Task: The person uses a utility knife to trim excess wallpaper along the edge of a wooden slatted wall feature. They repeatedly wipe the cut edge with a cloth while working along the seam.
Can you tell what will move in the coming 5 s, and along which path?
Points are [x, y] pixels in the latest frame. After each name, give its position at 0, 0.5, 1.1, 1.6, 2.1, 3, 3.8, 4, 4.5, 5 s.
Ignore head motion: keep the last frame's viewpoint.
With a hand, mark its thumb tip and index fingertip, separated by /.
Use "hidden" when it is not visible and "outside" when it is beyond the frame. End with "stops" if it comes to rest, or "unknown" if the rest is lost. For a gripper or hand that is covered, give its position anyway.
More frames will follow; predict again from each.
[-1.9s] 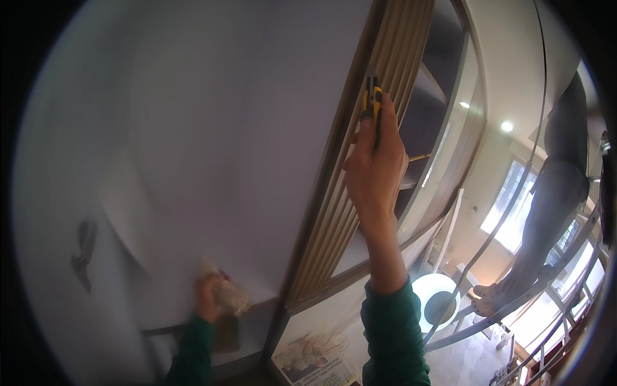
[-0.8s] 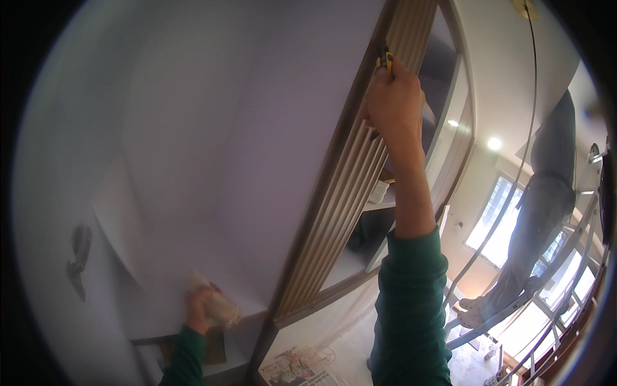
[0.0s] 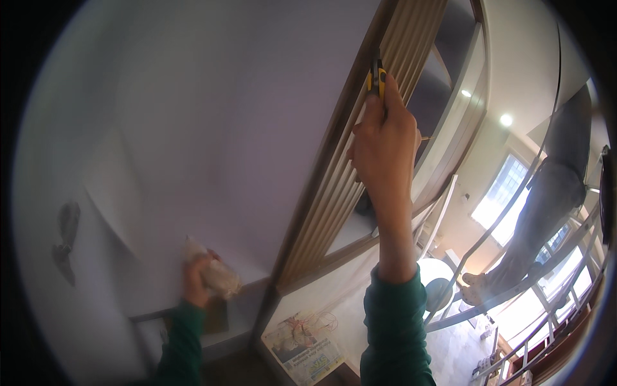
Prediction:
yellow and black utility knife: [376, 89] [344, 130] [326, 163] [309, 210] [289, 254] [274, 285] [265, 326] [247, 303] [233, 292] [230, 284]
bunched off-white cloth: [216, 272] [204, 265] [202, 253] [204, 254] [201, 254] [199, 255] [205, 252] [227, 248] [246, 253] [250, 247]
left hand: [207, 257]/[211, 256] [193, 246]/[200, 246] [195, 239]/[200, 237] [195, 237]/[201, 236] [190, 234]/[198, 233] [187, 237]/[195, 235] [206, 234]/[208, 230] [244, 248]/[237, 238] [261, 267]/[248, 251] [258, 264]/[246, 247]
right hand: [375, 101]/[385, 88] [338, 149]/[358, 124] [316, 191]/[343, 155] [301, 236]/[320, 207] [281, 276]/[298, 249] [267, 303]/[280, 283] [277, 329]/[267, 320] [265, 294]/[243, 294] [254, 283]/[235, 279] [250, 273]/[235, 269]

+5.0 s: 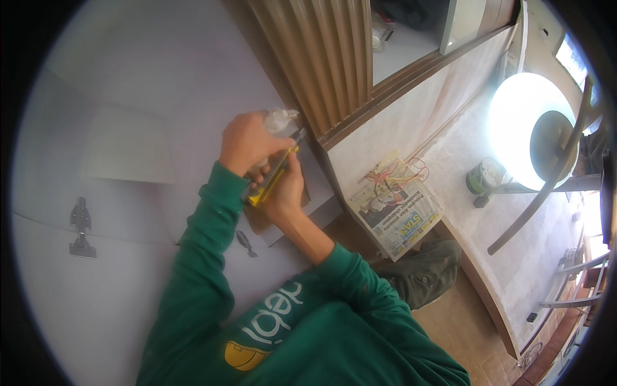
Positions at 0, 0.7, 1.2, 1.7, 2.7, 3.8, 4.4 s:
yellow and black utility knife: [274, 173] [265, 192] [274, 177] [273, 174] [265, 196] stops
bunched off-white cloth: [277, 125] [282, 135] [275, 132] [277, 130] [296, 153] stops
left hand: [291, 140]/[275, 127] [292, 151]/[276, 137] [289, 147]/[271, 139] [288, 144]/[275, 136] [286, 164]/[296, 135] [289, 162]/[294, 127] [287, 164]/[299, 128]
right hand: [293, 151]/[273, 154] [287, 161]/[270, 168] [291, 157]/[272, 161] [289, 154]/[270, 160] [292, 163]/[273, 162] [295, 160]/[275, 161] [294, 166]/[276, 166]

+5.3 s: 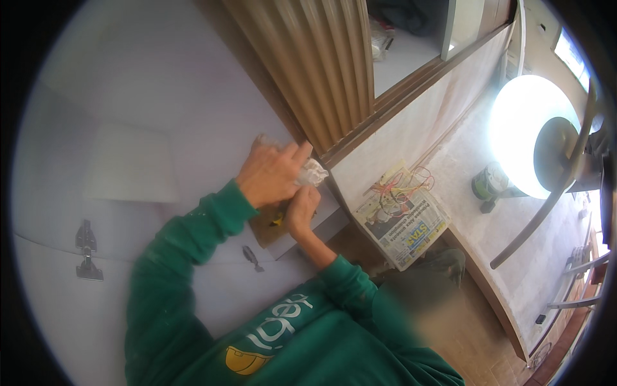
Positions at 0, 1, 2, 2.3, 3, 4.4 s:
yellow and black utility knife: [281, 212] hidden [311, 217] [325, 203] [361, 203] outside
bunched off-white cloth: [308, 171] [319, 184] [271, 269] [229, 193] [244, 144] [113, 191]
thin trimmed wallpaper strip: hidden [278, 129] [278, 129] [278, 129] [236, 126] [71, 175]
left hand: [301, 179]/[302, 149] [306, 205]/[311, 155] [296, 256]/[268, 217] [236, 177]/[239, 168] [244, 114]/[249, 112] [102, 167]/[107, 163]
right hand: [304, 180]/[291, 180] [309, 199]/[300, 191] [301, 218]/[303, 213] [321, 208]/[314, 209] [367, 195]/[353, 192] [312, 13]/outside

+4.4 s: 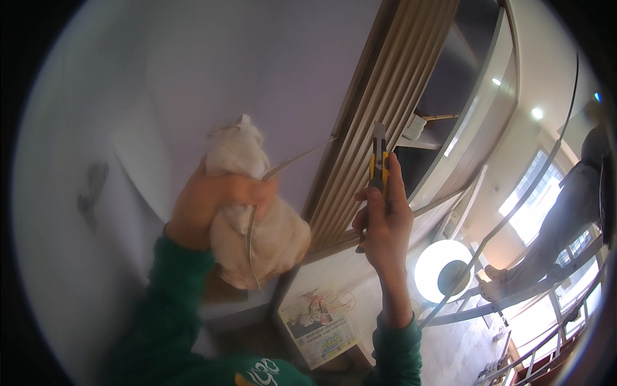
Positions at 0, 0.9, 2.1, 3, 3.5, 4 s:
yellow and black utility knife: [378, 176] [392, 36] [370, 107] [340, 158] [342, 231] [317, 297]
bunched off-white cloth: [251, 210] [237, 222] [229, 215] [220, 197] [260, 191] [242, 205]
thin trimmed wallpaper strip: [264, 179] [249, 193] [241, 188] [233, 167] [276, 154] [305, 116]
left hand: [261, 191]/[258, 189] [246, 210]/[251, 193] [240, 203]/[248, 193] [228, 186]/[238, 176] [253, 168]/[251, 186] [196, 100]/[213, 130]
right hand: [376, 190]/[392, 156] [387, 50]/[408, 33] [360, 131]/[383, 100] [325, 190]/[351, 153] [327, 253]/[351, 220] [312, 308]/[327, 287]

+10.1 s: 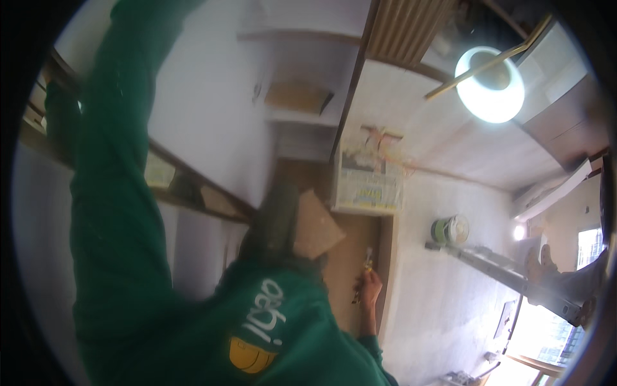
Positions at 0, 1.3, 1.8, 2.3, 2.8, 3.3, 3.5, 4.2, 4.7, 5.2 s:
yellow and black utility knife: [365, 274] hidden hidden hidden hidden hidden hidden hidden outside hidden

